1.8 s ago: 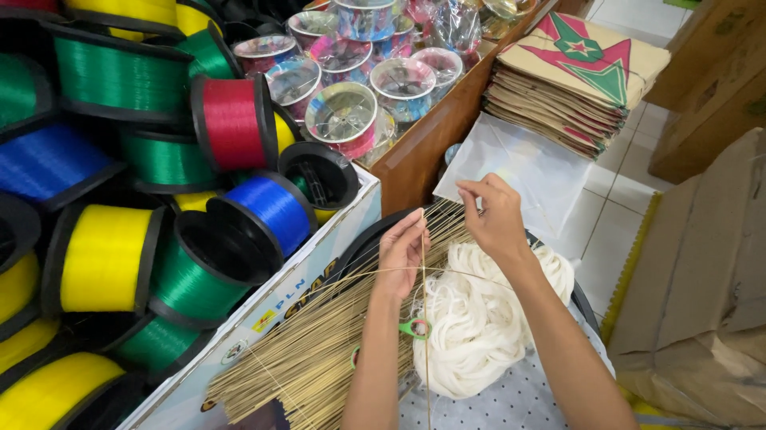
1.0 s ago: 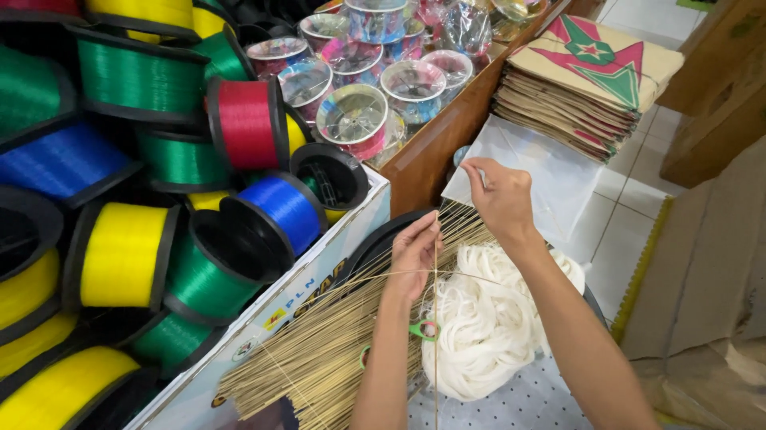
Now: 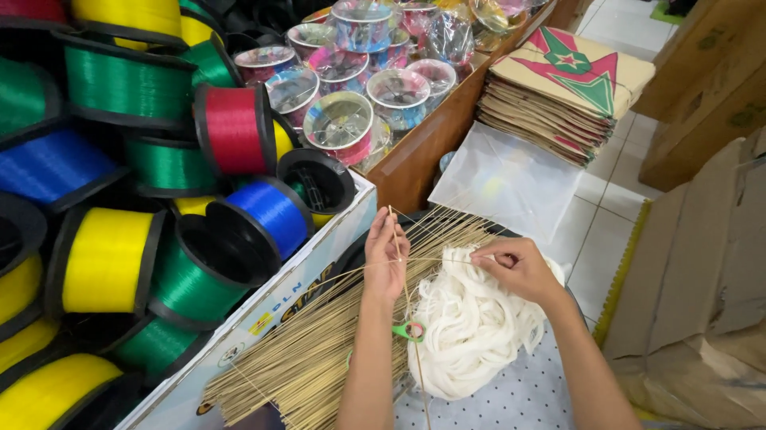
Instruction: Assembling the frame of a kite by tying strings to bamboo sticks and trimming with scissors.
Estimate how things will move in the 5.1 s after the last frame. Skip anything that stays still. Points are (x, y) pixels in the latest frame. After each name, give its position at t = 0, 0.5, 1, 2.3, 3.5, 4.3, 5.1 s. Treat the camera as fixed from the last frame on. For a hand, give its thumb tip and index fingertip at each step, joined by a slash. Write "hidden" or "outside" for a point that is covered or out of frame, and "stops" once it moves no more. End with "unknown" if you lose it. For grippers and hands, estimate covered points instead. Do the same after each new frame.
bamboo kite frame with string: (401, 260) (396, 257) (391, 233) (357, 250) (357, 247) (363, 246) (364, 243)
left hand: (391, 220)/(387, 210) (382, 218)/(379, 211) (415, 229)/(406, 209) (416, 225)/(414, 214) (420, 224)/(415, 211) (426, 229)/(419, 211) (429, 228)/(424, 212)
right hand: (476, 264)/(469, 258) (481, 266)/(475, 259) (474, 243)/(471, 239) (483, 245)/(476, 241) (517, 198)/(513, 193) (493, 209)/(488, 205) (440, 200)/(452, 253)

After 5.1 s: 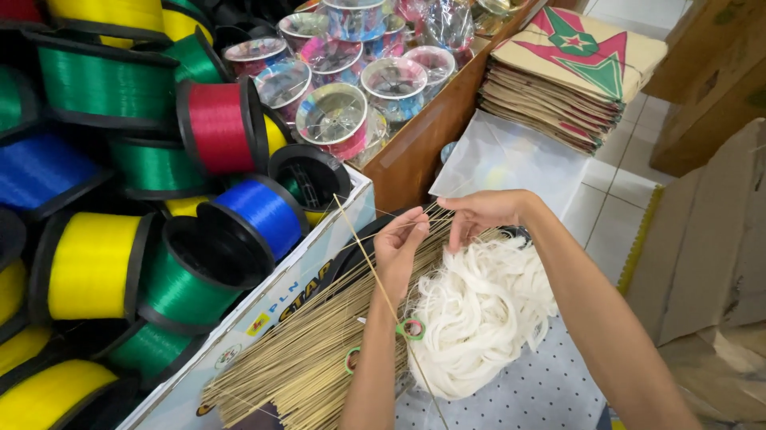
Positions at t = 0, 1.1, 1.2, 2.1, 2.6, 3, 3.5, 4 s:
bamboo kite frame with string: (359, 242) (368, 245) (371, 244) (381, 242) (385, 242) (383, 244) (386, 259) (387, 256)
left hand: (426, 226)/(421, 209) (435, 239)/(426, 208) (438, 242)/(428, 208) (436, 234)/(432, 217) (443, 241)/(433, 218) (436, 234)/(438, 220) (431, 228)/(432, 213) (428, 226)/(428, 212)
right hand: (436, 197)/(450, 251) (462, 227)/(459, 208) (459, 230)/(462, 216) (451, 238)/(454, 224) (447, 244)/(447, 218) (464, 229)/(467, 215) (444, 222)/(436, 228) (434, 233)/(432, 238)

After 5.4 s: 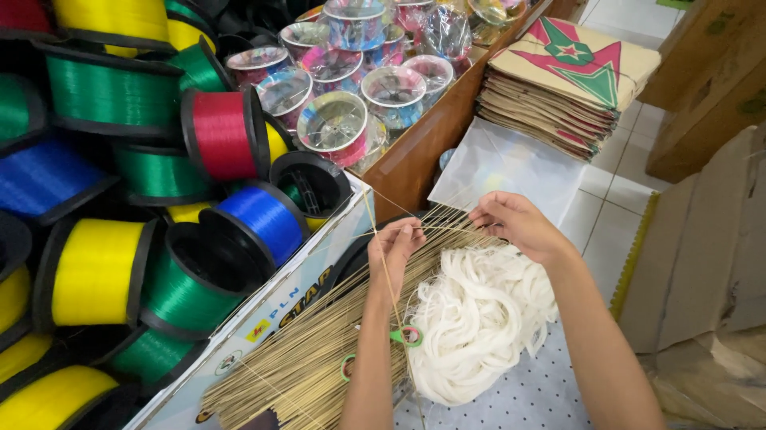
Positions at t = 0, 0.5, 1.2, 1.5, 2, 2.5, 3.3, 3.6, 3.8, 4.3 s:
right hand: (485, 204)/(477, 211) (495, 202)/(490, 209) (508, 198)/(503, 190) (511, 201)/(504, 192) (516, 198)/(507, 190) (527, 208)/(519, 196) (556, 206)/(557, 204) (576, 199)/(576, 190) (582, 200)/(585, 188) (597, 198)/(613, 184)

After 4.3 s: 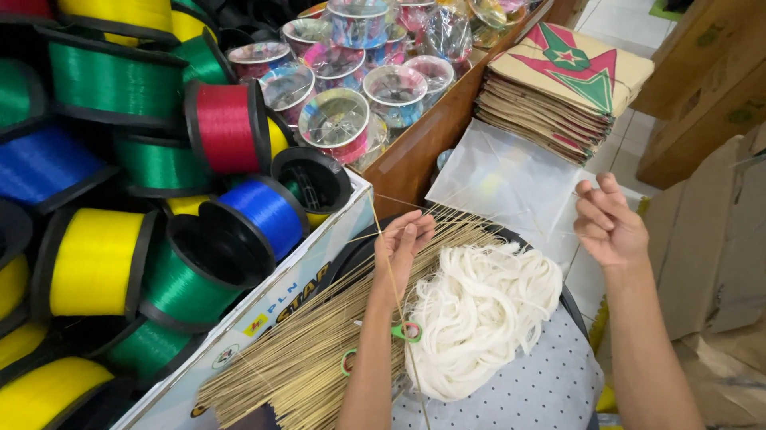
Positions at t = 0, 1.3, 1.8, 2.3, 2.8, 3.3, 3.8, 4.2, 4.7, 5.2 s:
left hand: (414, 226)/(422, 213) (426, 230)/(423, 217) (429, 234)/(423, 218) stops
right hand: (594, 198)/(610, 185) (579, 218)/(560, 211) (483, 241)/(479, 237) (502, 242)/(501, 239) (475, 245)/(469, 220) (486, 247)/(464, 231) (495, 255)/(488, 228) (490, 254)/(483, 228) (474, 237)/(464, 236) (489, 234)/(484, 237)

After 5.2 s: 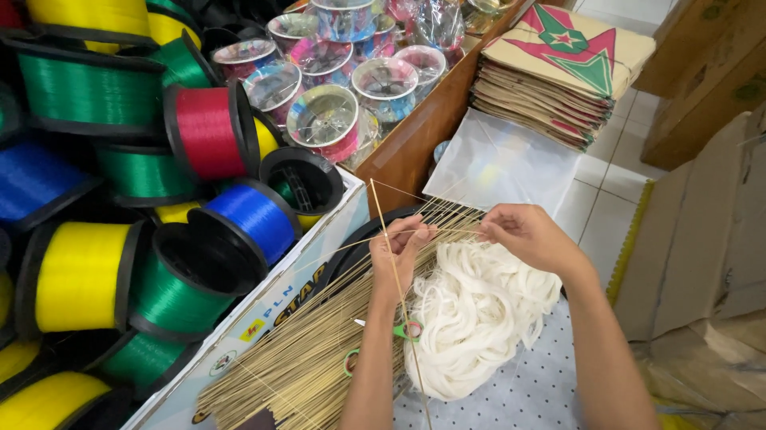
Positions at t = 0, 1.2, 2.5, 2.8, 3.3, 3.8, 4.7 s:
bamboo kite frame with string: (387, 235) (384, 235) (380, 233) (374, 231) (385, 235) (378, 186) (313, 248)
left hand: (428, 231)/(423, 215) (425, 232)/(420, 215) (419, 229)/(412, 212) (415, 227)/(406, 208) (427, 232)/(405, 226) (452, 250)/(433, 224) (458, 242)/(447, 222)
right hand: (484, 229)/(478, 232) (506, 240)/(502, 243) (538, 219)/(523, 217) (529, 241)/(517, 237) (532, 261)/(524, 256) (536, 224)/(530, 220) (469, 243)/(462, 237)

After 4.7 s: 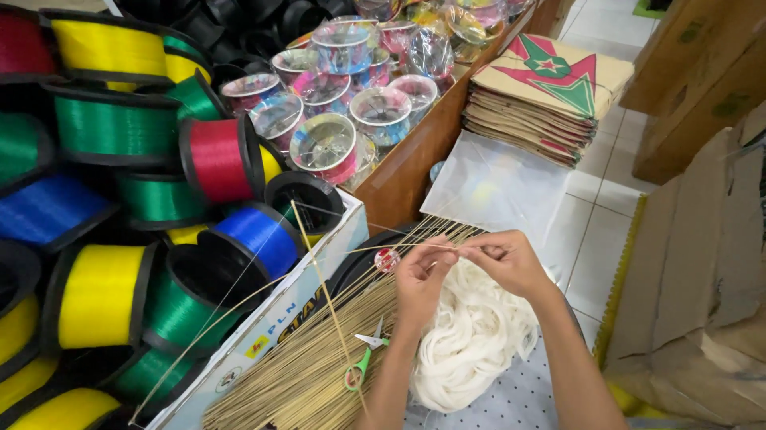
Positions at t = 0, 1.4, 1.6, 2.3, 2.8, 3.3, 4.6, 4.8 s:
bamboo kite frame with string: (316, 263) (314, 254) (315, 253) (308, 254) (293, 264) (288, 273) (275, 292) (272, 292)
left hand: (452, 255)/(442, 236) (456, 256)/(440, 235) (456, 255)/(440, 234) (448, 250)/(431, 230) (432, 243)/(417, 228) (427, 242)/(414, 229) (444, 244)/(436, 230) (442, 244)/(435, 232)
right hand: (462, 255)/(456, 250) (455, 242)/(446, 240) (459, 234)/(449, 232) (471, 235)/(465, 233) (476, 245)/(470, 243) (469, 248)/(465, 243) (461, 250)/(458, 247) (459, 251)/(456, 248)

